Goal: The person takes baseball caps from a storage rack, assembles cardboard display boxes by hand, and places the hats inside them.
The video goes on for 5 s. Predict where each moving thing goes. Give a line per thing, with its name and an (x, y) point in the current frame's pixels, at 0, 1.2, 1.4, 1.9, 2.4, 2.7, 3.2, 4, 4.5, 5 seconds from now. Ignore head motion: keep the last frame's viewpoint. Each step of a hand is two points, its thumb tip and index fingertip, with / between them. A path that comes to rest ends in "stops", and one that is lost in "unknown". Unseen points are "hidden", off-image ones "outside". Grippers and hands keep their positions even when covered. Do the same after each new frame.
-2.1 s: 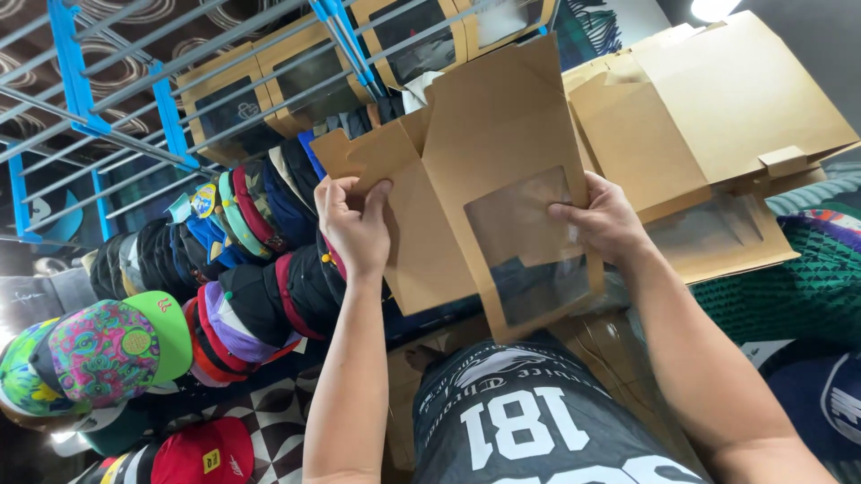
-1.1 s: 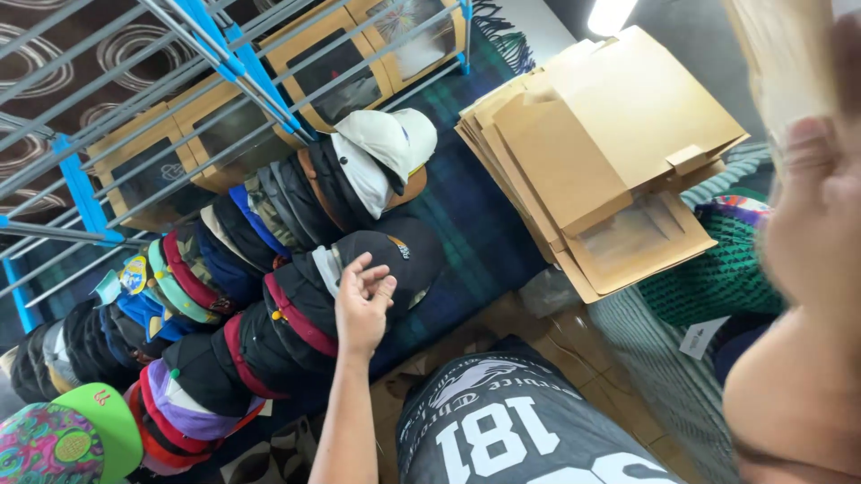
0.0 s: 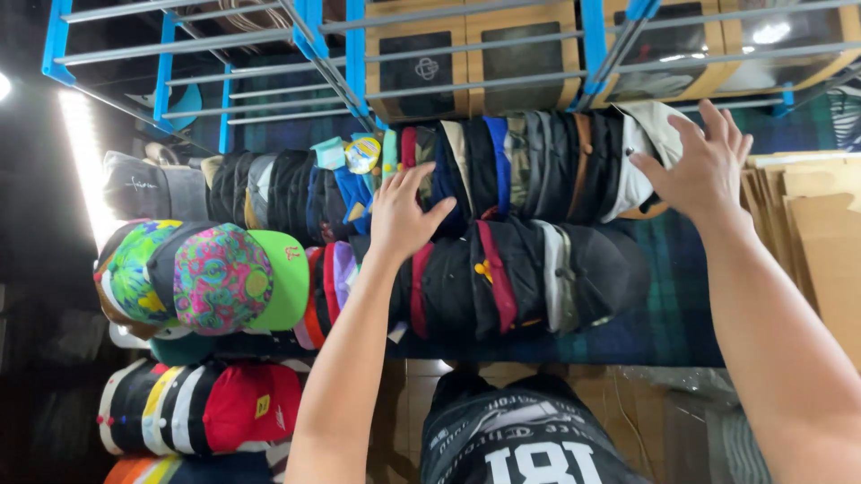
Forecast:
kraft cardboard window box: (417, 67) (417, 67) (417, 67) (420, 43) (420, 41) (421, 40) (423, 48) (429, 51) (431, 67) (432, 72)
black cap with white logo: (418, 73) (418, 73) (418, 73) (422, 52) (421, 55) (421, 49) (423, 57) (430, 61) (430, 75) (431, 82)
blue and gray metal rack: (430, 54) (397, 48) (393, 40) (389, 35) (387, 31) (389, 27) (394, 25) (393, 26) (395, 12) (401, 4)
left hand: (450, 200)/(434, 165) (511, 147)/(487, 119) (472, 96)/(436, 90) (407, 75)/(383, 84) (419, 65)/(381, 103) (426, 60)/(412, 92) (429, 65)/(405, 111) (453, 81)/(428, 104) (451, 80)/(440, 110) (448, 91)/(428, 125)
right hand: (633, 155)/(670, 119) (606, 56)/(619, 63) (602, 50)/(620, 56) (601, 49)/(617, 54) (603, 52)/(622, 53) (602, 48)/(619, 51) (605, 47)/(622, 49) (607, 47)/(628, 46) (604, 43)/(626, 44) (602, 29)/(624, 29)

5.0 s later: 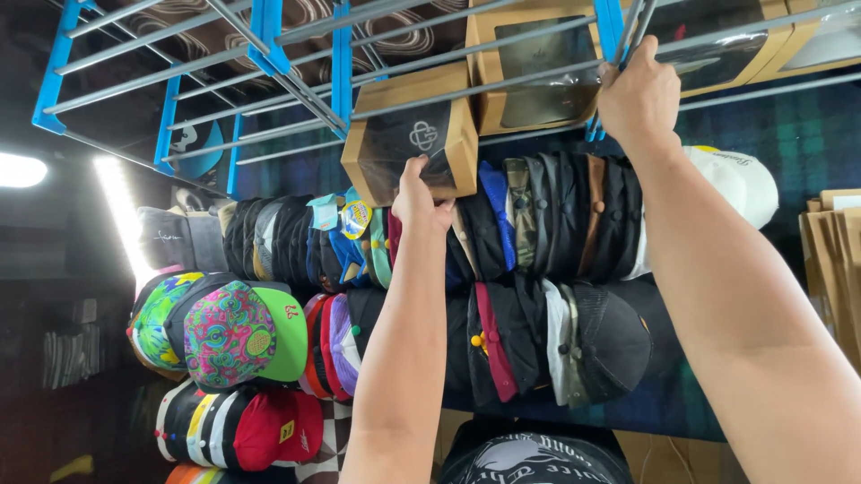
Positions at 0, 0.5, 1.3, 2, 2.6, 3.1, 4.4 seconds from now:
kraft cardboard window box: (410, 134) (401, 186) (383, 271) (414, 306) (417, 301) outside (728, 475)
black cap with white logo: (413, 141) (402, 190) (380, 289) (400, 323) (373, 339) outside outside
blue and gray metal rack: (377, 60) (377, 62) (391, 81) (352, 120) stops
left hand: (424, 159)/(411, 187) (399, 209)/(397, 218) (382, 334)/(373, 323) (406, 365)/(310, 303) (359, 425)/(348, 387) outside outside/(750, 449)
right hand: (610, 63)/(637, 61) (600, 76)/(638, 59) (585, 124)/(623, 109) (510, 305)/(512, 261) (498, 352)/(512, 307) (675, 427)/(687, 392) outside

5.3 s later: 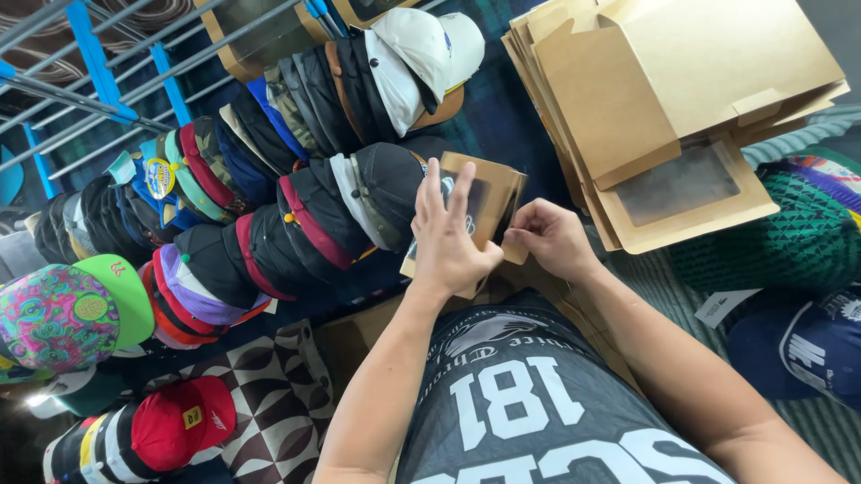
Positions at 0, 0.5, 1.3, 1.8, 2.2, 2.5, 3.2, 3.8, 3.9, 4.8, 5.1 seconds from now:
kraft cardboard window box: (474, 218) (471, 226) (198, 390) (171, 482) (211, 426) (133, 376) (411, 238) (499, 226) (499, 225) (480, 206) (459, 180)
black cap with white logo: (468, 208) (485, 230) (347, 212) (74, 287) (87, 283) stops
left hand: (489, 245)/(462, 160) (389, 228)/(409, 191) (191, 483)/(188, 445) outside outside/(224, 475) outside/(101, 421) (405, 250)/(372, 205) (478, 215)/(471, 181) (488, 224)/(471, 176) (441, 284)/(426, 238) (376, 185)/(344, 179)
right hand: (511, 234)/(516, 227) (508, 241)/(523, 231) (415, 174)/(431, 185) (170, 265)/(162, 267) (143, 270)/(167, 247) (130, 292)/(150, 243) (471, 207)/(478, 172) (516, 273)/(518, 199) (518, 270)/(519, 197) (535, 210)/(536, 188) (567, 154)/(586, 135)

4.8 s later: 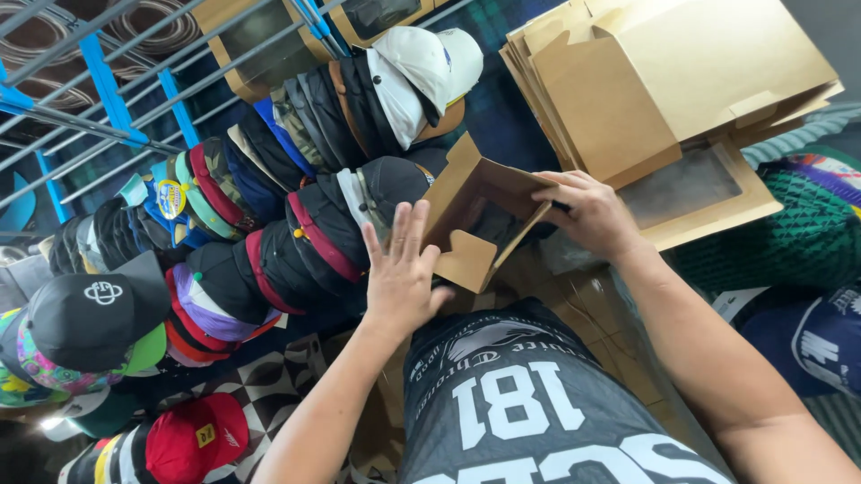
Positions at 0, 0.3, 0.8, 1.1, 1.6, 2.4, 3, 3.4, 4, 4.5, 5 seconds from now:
kraft cardboard window box: (482, 215) (464, 191) (454, 124) (523, 102) (730, 44) (622, 48) stops
kraft cardboard window box: (379, 17) (379, 17) (379, 17) (379, 17) (379, 17) (379, 17) (379, 17) (379, 17) outside outside (482, 15)
black cap with red logo: (379, 15) (379, 15) (379, 15) (379, 15) (379, 15) (379, 15) (379, 15) (379, 15) outside outside (489, 32)
white cap with script lettering: (430, 67) (430, 67) (430, 67) (430, 67) (430, 67) (433, 57) (426, 100) (433, 102) (415, 101) (428, 104) (422, 99)
left hand: (447, 292)/(430, 248) (381, 199)/(349, 195) (333, 164)/(301, 118) (390, 162)/(378, 133) (465, 184)/(450, 145) (322, 153)/(302, 130) (425, 99)/(407, 60) (432, 124)/(413, 81) (426, 128)/(404, 79) (418, 142)/(406, 93) (436, 129)/(390, 61)
right hand: (534, 216)/(535, 195) (562, 162)/(580, 143) (547, 191)/(548, 166) (626, 192)/(658, 148) (654, 116)/(648, 70) (445, 65)/(456, 27) (435, 114)/(438, 99) outside/(436, 12) outside outside (523, 6)/(548, 24)

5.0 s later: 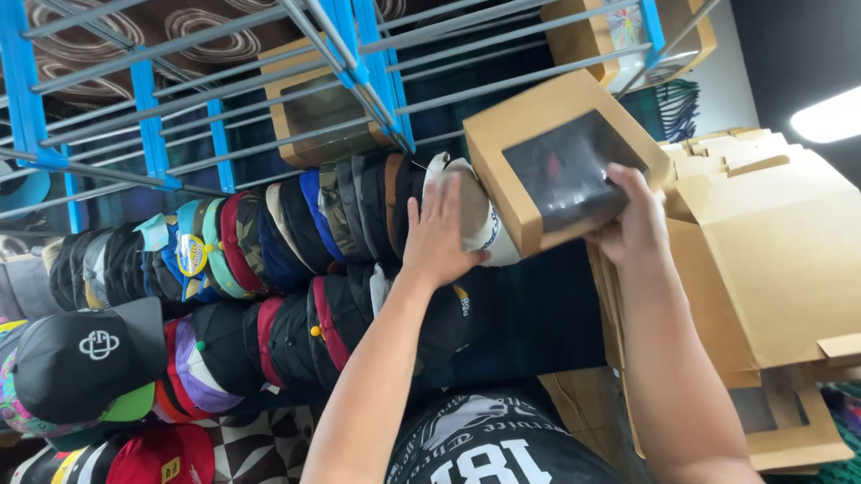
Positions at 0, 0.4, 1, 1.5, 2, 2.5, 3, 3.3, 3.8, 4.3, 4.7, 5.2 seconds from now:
kraft cardboard window box: (565, 164) (633, 342) (550, 420) (558, 394) (572, 395) (570, 396) (573, 402) (566, 405) (553, 456) (293, 447) outside outside
black cap with red logo: (565, 172) (635, 353) (546, 421) (564, 380) (575, 386) (576, 382) (581, 412) (579, 414) outside (461, 401) (189, 349) (97, 353)
left hand: (486, 261)/(457, 181) (534, 435)/(485, 323) (539, 444)/(529, 372) (591, 438)/(561, 336) (600, 444)/(567, 340) (599, 440)/(577, 342) (571, 424)/(544, 315) (562, 452)/(518, 325) (403, 457)/(421, 372) outside outside outside
right hand: (609, 165)/(627, 174) (696, 349)/(743, 302) (571, 358)/(612, 324) (577, 394)/(602, 344) (596, 410)/(611, 345) (590, 402)/(594, 371) (584, 395)/(587, 382) (571, 388)/(590, 381) (555, 473)/(559, 482) (542, 349)/(557, 363) (252, 311)/(250, 307) (213, 410)/(209, 366)

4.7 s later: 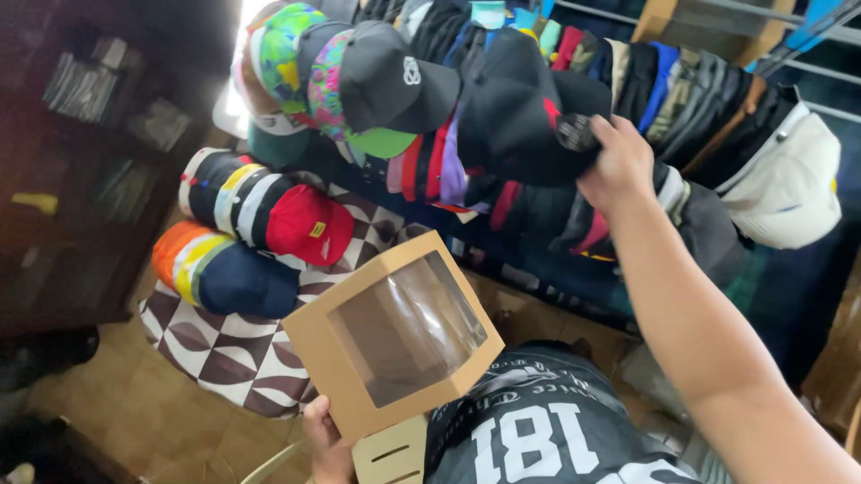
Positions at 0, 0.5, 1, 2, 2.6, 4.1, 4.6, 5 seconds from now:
kraft cardboard window box: (393, 336) (482, 302) (769, 335) (771, 378) (760, 373) (789, 370) outside outside
black cap with red logo: (527, 114) (411, 78) stops
left hand: (328, 399)/(347, 390) (437, 359)/(402, 271) (699, 381)/(752, 278) (752, 369)/(788, 338) (748, 367)/(784, 342) (691, 323)/(746, 313) (803, 330)/(802, 239) (831, 308)/(848, 222)
right hand: (592, 120)/(596, 115) (546, 170)/(545, 137) (810, 372)/outside (773, 418)/(821, 413) (762, 427)/(786, 424) (773, 436)/outside outside outside

